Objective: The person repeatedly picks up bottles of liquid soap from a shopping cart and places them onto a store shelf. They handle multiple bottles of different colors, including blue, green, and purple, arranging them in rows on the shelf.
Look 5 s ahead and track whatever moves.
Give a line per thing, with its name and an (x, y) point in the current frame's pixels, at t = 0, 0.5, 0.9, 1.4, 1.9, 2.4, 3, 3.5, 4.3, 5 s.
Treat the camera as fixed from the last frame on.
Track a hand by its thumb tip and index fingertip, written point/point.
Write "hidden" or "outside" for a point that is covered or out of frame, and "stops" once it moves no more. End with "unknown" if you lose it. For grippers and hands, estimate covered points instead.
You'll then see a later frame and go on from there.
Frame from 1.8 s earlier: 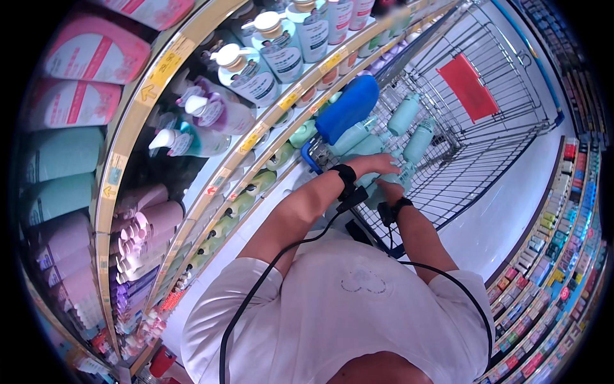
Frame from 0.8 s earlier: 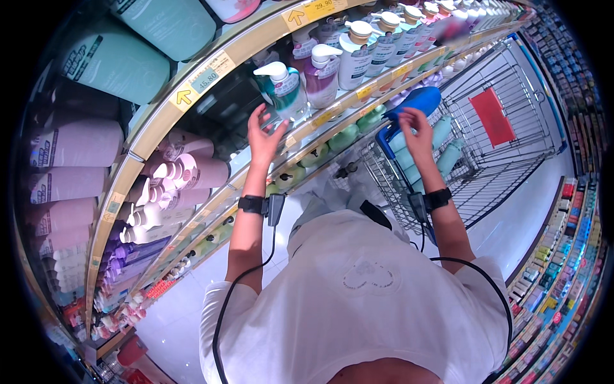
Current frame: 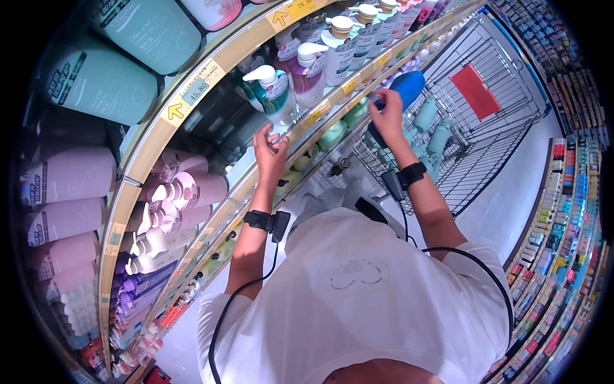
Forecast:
green and white pump bottle: (273, 95) (270, 95) (325, 123) (458, 116) (451, 144) (447, 152) stops
green and white pump bottle: (246, 86) (246, 86) (246, 86) (246, 86) (246, 86) (246, 86) (246, 86) (246, 86) (424, 111) (460, 140)
left hand: (285, 138)/(268, 124) (289, 108)/(258, 103) (330, 133)/(308, 114) (441, 131)/(442, 110) (433, 160)/(442, 149) (442, 160)/(443, 154) (296, 110)/(272, 103) (267, 99)/(242, 100) (388, 133)/(389, 103) (445, 161)/(445, 143)
right hand: (370, 102)/(377, 93) (322, 135)/(318, 129) (348, 151)/(350, 98) (442, 117)/(446, 120) (438, 148)/(445, 157) (441, 153)/(448, 158) (346, 118)/(339, 110) (274, 122)/(276, 85) (389, 143)/(391, 111) (444, 147)/(450, 155)

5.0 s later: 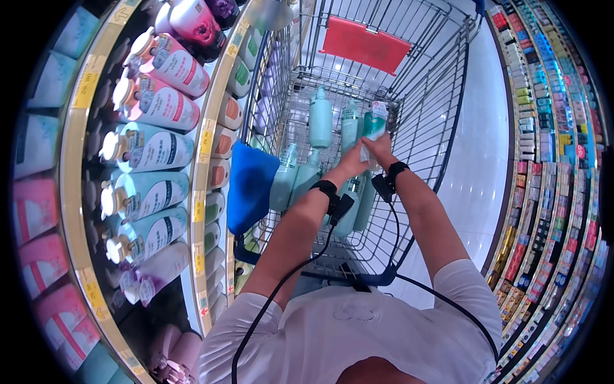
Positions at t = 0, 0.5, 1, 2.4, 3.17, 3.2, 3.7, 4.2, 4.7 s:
green and white pump bottle: (374, 130) (372, 132) (362, 120) stops
green and white pump bottle: hidden hidden hidden (212, 309) (353, 128) (354, 128) (335, 121) stops
purple and white pump bottle: (156, 273) (156, 273) (156, 273) (156, 273) (156, 273) (156, 273) (156, 273) (156, 273) (164, 285)
left hand: (370, 164)/(360, 137) (361, 171)/(360, 153) (277, 240)/(278, 224) (217, 318)/(184, 313) (342, 140)/(342, 138) (341, 140)/(341, 139) (352, 143)/(351, 135) (201, 273)/(186, 275) (184, 276)/(170, 275)
right hand: (362, 138)/(377, 137) (359, 143)/(382, 138) (315, 162)/(313, 155) (231, 326)/(188, 301) (343, 138)/(359, 136) (342, 138)/(358, 136) (346, 122)/(349, 112) (208, 270)/(182, 253) (189, 278)/(162, 256)

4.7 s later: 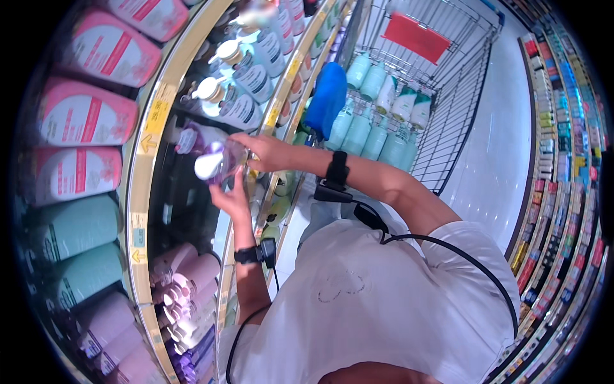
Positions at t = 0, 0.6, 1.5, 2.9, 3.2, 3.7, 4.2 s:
purple and white pump bottle: (222, 162) (404, 66) (399, 94) (400, 100) stops
purple and white pump bottle: (195, 138) (195, 138) (195, 138) (213, 154) (265, 176) (375, 110) (418, 79)
left hand: (239, 169)/(224, 168) (397, 88)/(384, 71) (394, 108)/(387, 104) (226, 167)/(207, 162) (255, 182)/(235, 163) (367, 120)/(369, 94) (410, 96)/(405, 74)
right hand: (249, 166)/(231, 136) (382, 88)/(400, 74) (386, 113)/(407, 110) (229, 167)/(220, 139) (277, 165)/(259, 142) (380, 105)/(379, 108) (404, 83)/(411, 85)

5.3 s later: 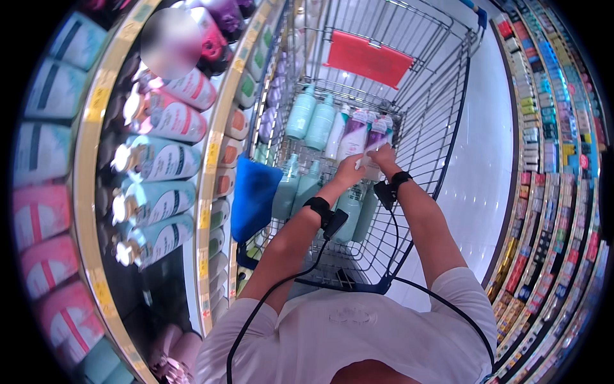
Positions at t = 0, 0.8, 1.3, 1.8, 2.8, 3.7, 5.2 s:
purple and white pump bottle: (378, 142) (379, 155) (379, 155) (379, 155) hidden hidden hidden
blue cleaning cloth: (253, 196) (240, 214) (194, 316) (175, 276) (174, 285) (165, 276) (169, 294)
left hand: (364, 168)/(363, 155) (254, 240)/(233, 220) (184, 307)/(180, 292) (214, 304)/(194, 298) (202, 309)/(193, 307) (203, 306)/(188, 302) (204, 303)/(190, 299)
right hand: (365, 153)/(385, 145) (258, 228)/(241, 215) (215, 315)/(177, 311) (184, 282)/(162, 266) (150, 307)/(149, 307) (149, 275)/(139, 264) (165, 299)/(151, 299)

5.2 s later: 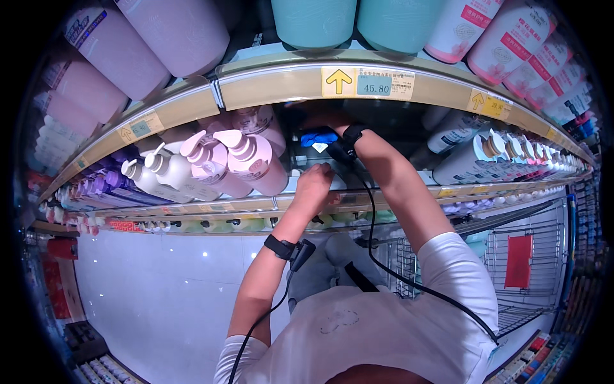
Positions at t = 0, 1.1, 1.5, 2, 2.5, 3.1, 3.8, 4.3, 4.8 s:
blue cleaning cloth: (319, 140) (355, 144) (314, 153) (314, 160) (387, 152) (390, 146) (393, 154) (320, 163) (407, 202)
left hand: (333, 194)/(333, 174) (334, 186)/(320, 166) (326, 193)/(319, 178) (314, 221)/(320, 207) (311, 228)/(315, 209) (309, 229)/(314, 204) (306, 231)/(311, 207) (300, 228)/(302, 202) (351, 248)/(353, 208)
right hand: (294, 130)/(287, 107) (337, 137)/(339, 123) (321, 165)/(301, 152) (316, 179)/(295, 172) (382, 160)/(367, 148) (385, 146)/(385, 136) (387, 163)/(384, 139) (330, 191)/(307, 179) (412, 218)/(407, 186)

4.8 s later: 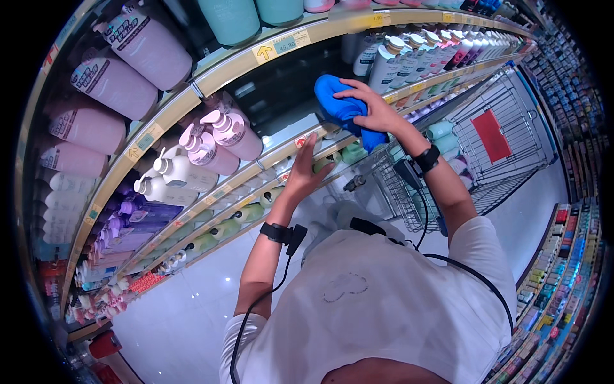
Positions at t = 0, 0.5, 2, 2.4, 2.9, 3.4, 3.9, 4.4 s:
blue cleaning cloth: (345, 108) (378, 157) (427, 116) stops
mint green pump bottle: hidden hidden (419, 201) (424, 198) (437, 192) (440, 124) (282, 101) (268, 101)
left hand: (329, 165)/(314, 136) (356, 150)/(367, 147) (441, 183)/(445, 176) (419, 195)/(419, 196) (432, 190)/(438, 181) (415, 139)/(420, 107) (293, 125)/(267, 108) (280, 121)/(254, 107)
right hand: (357, 118)/(339, 97) (393, 172)/(385, 131) (423, 191)/(421, 202) (417, 192)/(420, 209) (432, 187)/(433, 195) (420, 136)/(437, 106) (288, 121)/(289, 85) (277, 121)/(280, 96)

